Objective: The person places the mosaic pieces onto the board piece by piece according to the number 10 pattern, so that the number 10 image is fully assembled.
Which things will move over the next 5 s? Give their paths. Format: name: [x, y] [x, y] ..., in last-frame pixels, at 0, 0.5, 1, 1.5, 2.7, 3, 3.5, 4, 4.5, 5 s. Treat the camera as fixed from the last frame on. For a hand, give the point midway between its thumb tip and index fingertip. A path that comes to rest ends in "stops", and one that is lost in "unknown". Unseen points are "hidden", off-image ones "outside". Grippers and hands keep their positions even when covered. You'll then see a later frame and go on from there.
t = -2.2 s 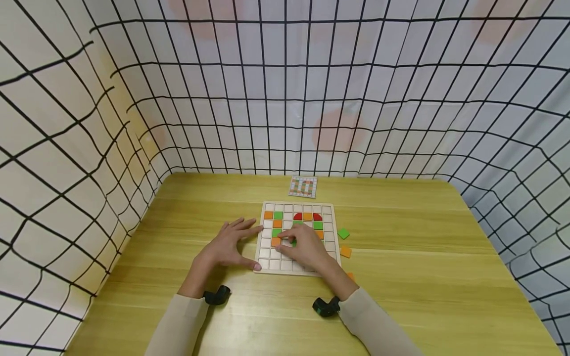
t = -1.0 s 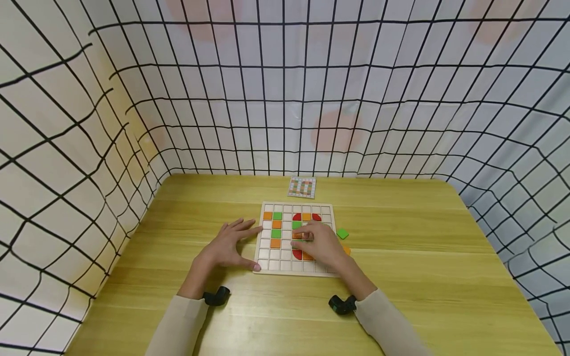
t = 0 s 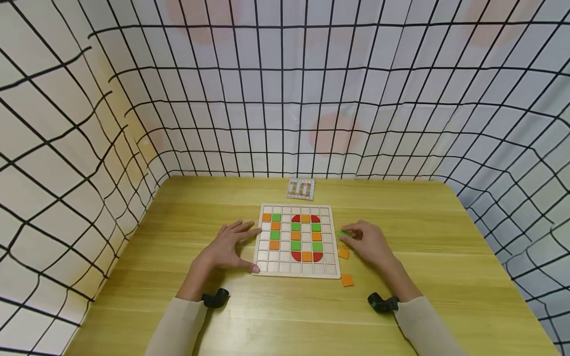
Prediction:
green square tile: [345, 233] [353, 235] [355, 234] [356, 234] [333, 232] [322, 234] [304, 236] [285, 240] [276, 253] [273, 254]
right hand: [344, 234] [358, 233] [361, 236] [361, 236] [337, 234] [326, 236] [308, 238] [289, 243] [280, 253] [278, 255]

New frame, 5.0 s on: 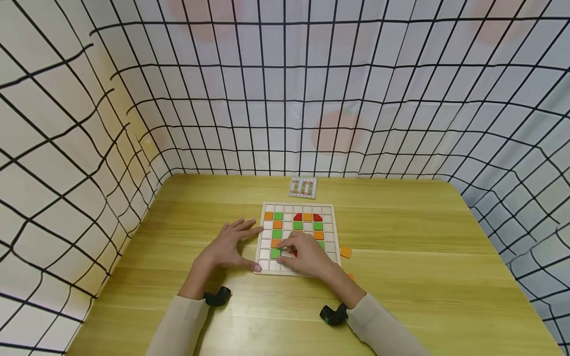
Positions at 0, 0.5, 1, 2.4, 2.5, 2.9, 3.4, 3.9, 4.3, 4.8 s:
orange square tile: [346, 252] [346, 252] [346, 252] hidden hidden [353, 250] [354, 247] [352, 246] [346, 243] [322, 241]
right hand: [280, 254] [280, 254] [297, 248] [348, 246] [350, 246] [355, 248] [356, 247] [356, 247] [350, 245] [325, 242]

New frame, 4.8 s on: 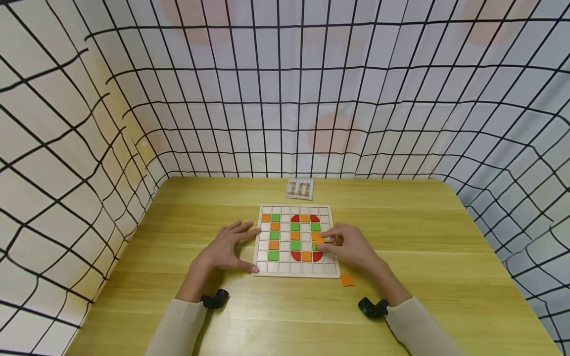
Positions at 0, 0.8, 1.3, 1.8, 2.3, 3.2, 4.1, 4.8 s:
orange square tile: [319, 241] [282, 244] [266, 254] stops
right hand: [322, 243] [284, 246] [269, 254] [265, 254] [269, 253] [314, 251] [342, 270] [349, 268]

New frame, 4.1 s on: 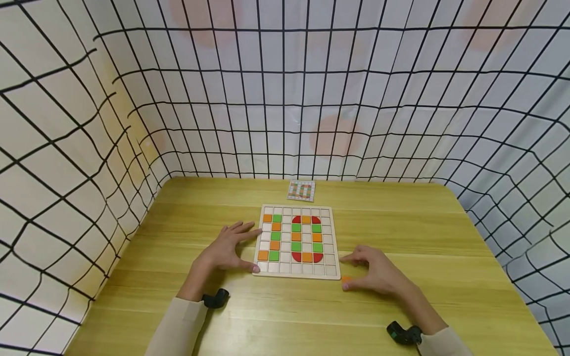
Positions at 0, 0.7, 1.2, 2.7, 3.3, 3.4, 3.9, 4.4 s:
orange square tile: [347, 281] [349, 272] [349, 267] [315, 247] [293, 252] [290, 253] [286, 255] [286, 256]
right hand: [343, 272] [350, 270] [351, 267] [317, 249] [296, 253] [294, 254] [289, 256] [289, 257]

